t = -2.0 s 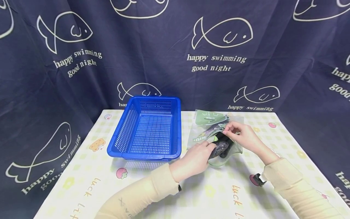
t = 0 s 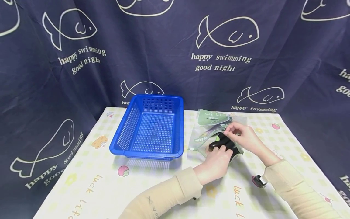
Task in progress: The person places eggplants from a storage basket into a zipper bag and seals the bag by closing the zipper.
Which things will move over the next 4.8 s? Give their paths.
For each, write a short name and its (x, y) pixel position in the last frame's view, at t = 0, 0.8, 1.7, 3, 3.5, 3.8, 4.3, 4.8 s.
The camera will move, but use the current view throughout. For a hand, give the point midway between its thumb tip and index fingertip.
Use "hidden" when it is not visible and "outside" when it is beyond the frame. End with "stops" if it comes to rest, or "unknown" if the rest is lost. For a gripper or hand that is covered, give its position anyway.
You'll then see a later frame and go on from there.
left hand: (232, 159) (232, 159) (222, 165) (231, 158) (234, 156) (235, 154) stops

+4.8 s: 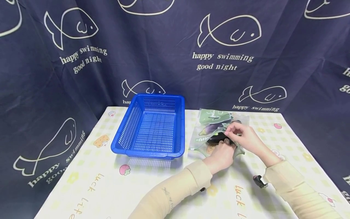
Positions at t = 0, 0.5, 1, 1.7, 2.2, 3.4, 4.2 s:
left hand: (237, 151) (233, 155) (223, 152) (205, 148) (204, 146) (200, 142) (201, 141)
right hand: (230, 133) (232, 132) (235, 134) (246, 135) (250, 139) (233, 145) (207, 143)

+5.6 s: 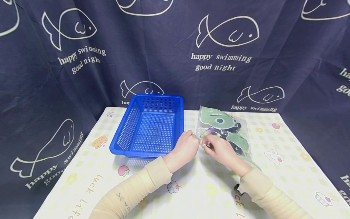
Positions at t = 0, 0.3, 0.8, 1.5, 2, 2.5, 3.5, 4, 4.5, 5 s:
left hand: (199, 144) (199, 144) (199, 146) (197, 147) (202, 149) (212, 150) (211, 152) (211, 152) stops
right hand: (207, 146) (210, 148) (214, 150) (222, 153) (225, 153) (224, 153) (230, 156) (236, 157) (240, 159) (246, 161)

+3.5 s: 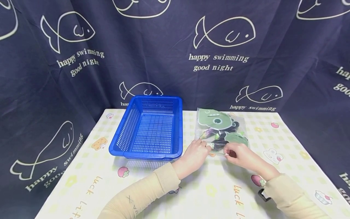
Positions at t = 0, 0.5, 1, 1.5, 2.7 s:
right hand: (229, 155) (234, 157) (239, 159) (245, 160) (257, 162)

